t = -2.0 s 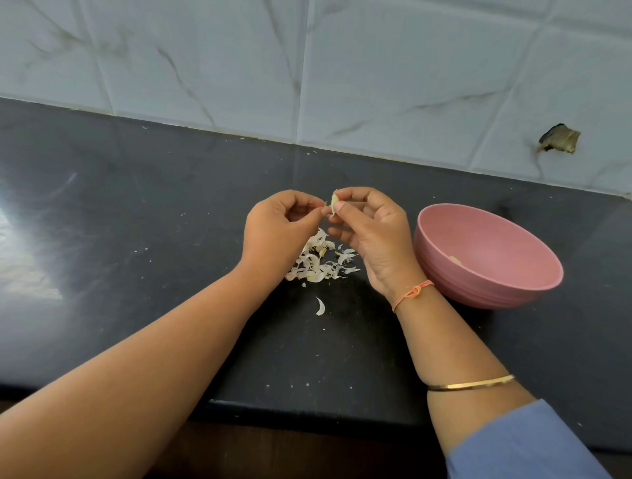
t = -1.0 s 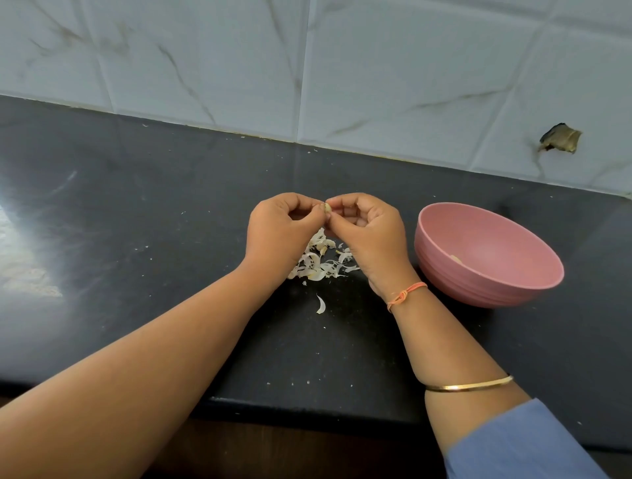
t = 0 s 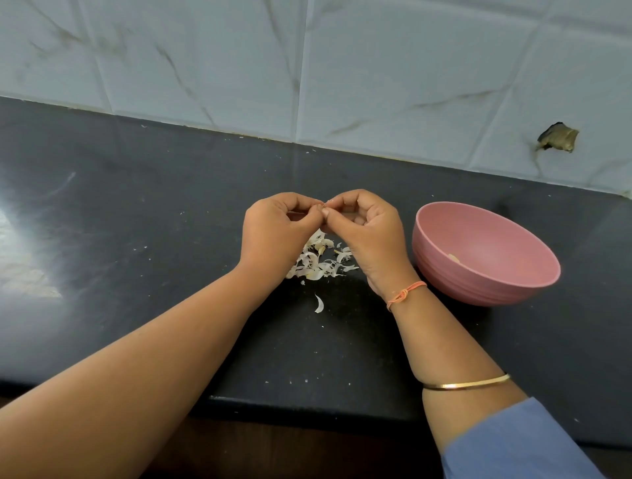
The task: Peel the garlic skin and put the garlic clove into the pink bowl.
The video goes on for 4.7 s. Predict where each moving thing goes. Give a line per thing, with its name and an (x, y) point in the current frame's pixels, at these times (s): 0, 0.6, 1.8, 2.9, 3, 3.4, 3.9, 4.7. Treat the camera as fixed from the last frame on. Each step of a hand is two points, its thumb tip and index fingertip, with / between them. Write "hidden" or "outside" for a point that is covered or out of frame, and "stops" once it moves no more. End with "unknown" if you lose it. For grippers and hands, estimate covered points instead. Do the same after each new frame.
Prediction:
garlic clove: (324, 208) (334, 200) (330, 206) (332, 203) (332, 202) (332, 208) (328, 211) (336, 211)
left hand: (321, 204)/(329, 205) (325, 203)/(333, 201) (315, 210)/(325, 216) (314, 188)/(316, 222) (323, 196)/(317, 219) (322, 207)/(334, 204) (319, 208)/(328, 212) (325, 199)/(320, 222)
right hand: (323, 213)/(327, 207) (339, 204)/(341, 198) (334, 213)/(335, 200) (333, 213)/(332, 199) (333, 212)/(332, 202) (334, 210)/(333, 201) (337, 211)/(328, 207) (331, 216)/(338, 203)

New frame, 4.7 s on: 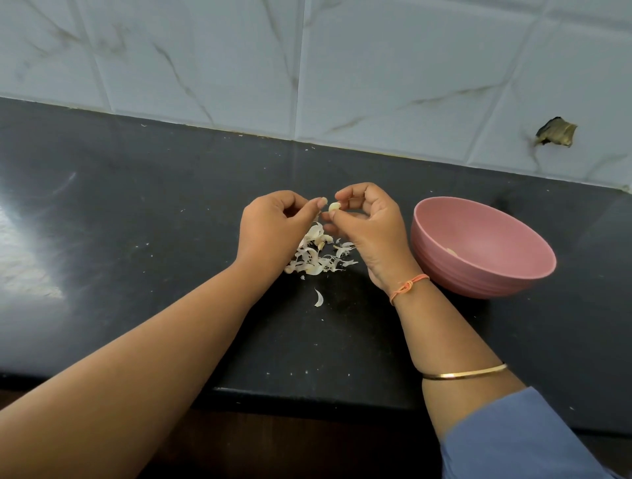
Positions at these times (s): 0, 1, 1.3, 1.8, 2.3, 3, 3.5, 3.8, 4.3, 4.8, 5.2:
garlic clove: (335, 206) (328, 207) (331, 202) (332, 206) (342, 207) (368, 181) (389, 162) hidden hidden hidden hidden
left hand: (323, 195)/(319, 217) (319, 204)/(325, 210) (314, 189)/(315, 217) (316, 202)/(315, 203) (315, 202)/(315, 202) (316, 199)/(317, 201) (303, 200)/(305, 176) (313, 207)/(313, 207) (307, 213)/(309, 203) (288, 213)/(295, 179) (291, 211)/(296, 179)
right hand: (330, 211)/(337, 198) (327, 209)/(328, 203) (329, 212)/(329, 192) (329, 215)/(333, 190) (336, 211)/(341, 205) (332, 195)/(330, 219) (389, 173)/(385, 164) (450, 206)/(444, 210) (432, 162)/(429, 164) (321, 235)/(319, 233) (334, 226)/(320, 214)

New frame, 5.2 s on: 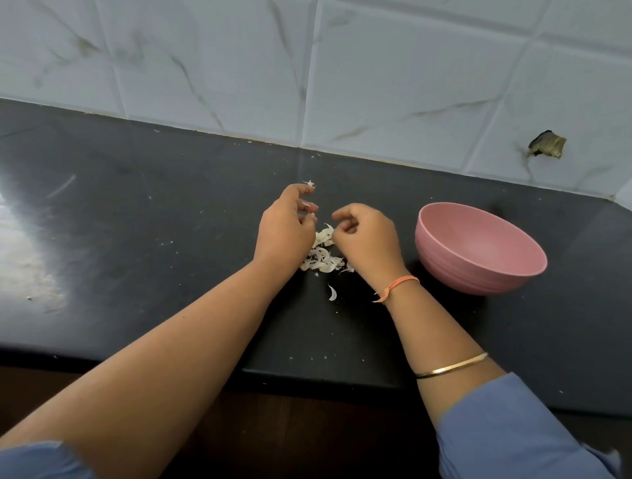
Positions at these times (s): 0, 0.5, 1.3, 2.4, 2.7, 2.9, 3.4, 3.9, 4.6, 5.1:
small garlic clove: hidden hidden hidden (339, 215) (340, 213) (341, 213) (339, 214) (336, 215) (337, 206) (348, 200)
left hand: (305, 213)/(310, 184) (305, 213)/(310, 184) (320, 210)/(303, 235) (329, 202)/(327, 220) (331, 212)/(340, 214) (334, 213)/(341, 213) (335, 213)/(343, 213) (331, 215)/(336, 217) (330, 213)/(333, 218) (324, 202)/(325, 220)
right hand: (344, 228)/(331, 216) (352, 222)/(349, 216) (373, 223)/(362, 220) (346, 214)/(340, 216) (343, 216)/(339, 210) (343, 217)/(339, 211) (342, 217)/(337, 212) (339, 217)/(333, 214) (340, 208)/(335, 204) (348, 201)/(339, 199)

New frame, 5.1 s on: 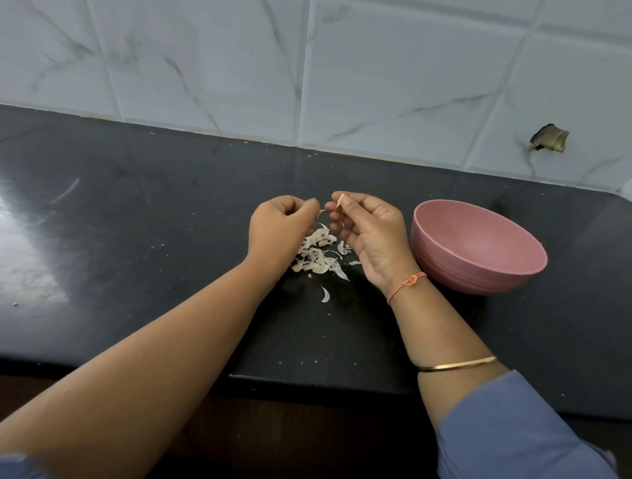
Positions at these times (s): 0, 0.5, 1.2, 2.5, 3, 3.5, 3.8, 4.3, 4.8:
small garlic clove: (341, 200) (333, 203) (332, 206) (340, 197) (335, 205) (332, 207) (331, 212) (334, 203) (335, 206)
left hand: (316, 202)/(318, 220) (324, 205)/(330, 201) (328, 207)/(330, 210) (319, 208)/(322, 214) (327, 203)/(326, 206) (324, 202)/(331, 206) (327, 207)/(333, 210) (329, 206)/(333, 205) (331, 210)/(335, 210)
right hand: (341, 200)/(332, 198) (331, 210)/(334, 198) (336, 210)/(332, 204) (338, 204)/(338, 197) (337, 208)/(333, 203) (335, 209)/(332, 207) (333, 212)/(333, 211) (338, 206)/(339, 201) (338, 211)/(336, 204)

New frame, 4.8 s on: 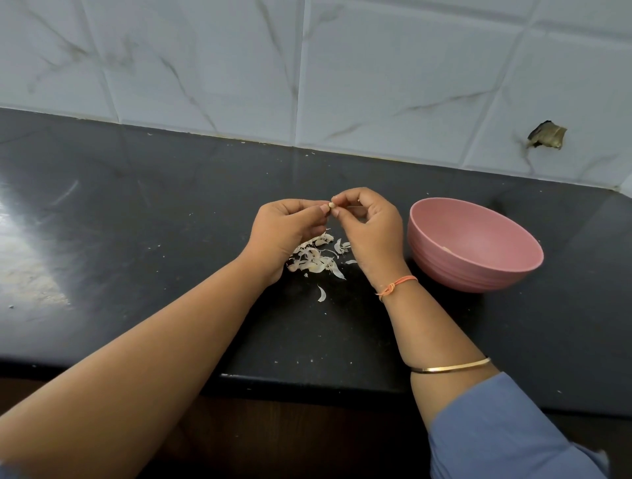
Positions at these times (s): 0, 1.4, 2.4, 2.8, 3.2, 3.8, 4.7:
small garlic clove: (331, 205) (332, 205) (328, 211) (330, 210) (324, 209) (351, 193) (329, 209)
left hand: (326, 209)/(331, 209) (324, 204)/(327, 209) (322, 210)/(324, 216) (323, 208)/(324, 214) (320, 209)/(322, 215) (316, 205)/(319, 218) (323, 206)/(326, 213)
right hand: (334, 210)/(331, 203) (340, 206)/(334, 199) (333, 213)/(330, 207) (337, 212)/(331, 206) (325, 213)/(322, 204) (351, 195)/(349, 188) (335, 208)/(329, 204)

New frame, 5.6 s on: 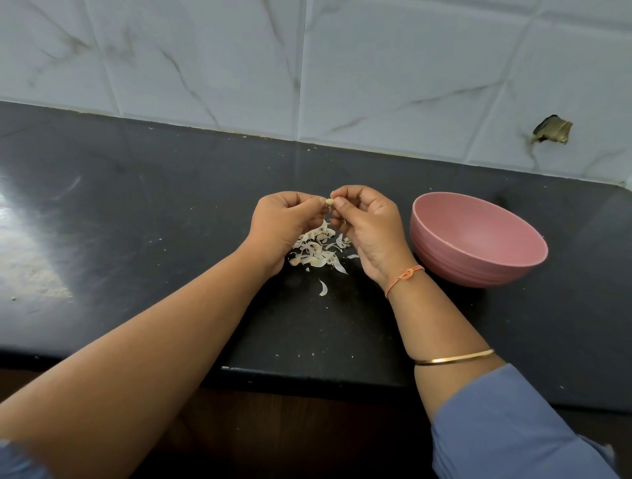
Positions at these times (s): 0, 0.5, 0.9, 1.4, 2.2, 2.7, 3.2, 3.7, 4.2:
right hand: (335, 202)/(331, 196) (340, 203)/(327, 196) (329, 198)/(318, 207) (332, 203)/(323, 202) (333, 201)/(329, 194) (334, 202)/(328, 196) (335, 202)/(331, 196) (337, 202)/(333, 195) (331, 198)/(320, 207)

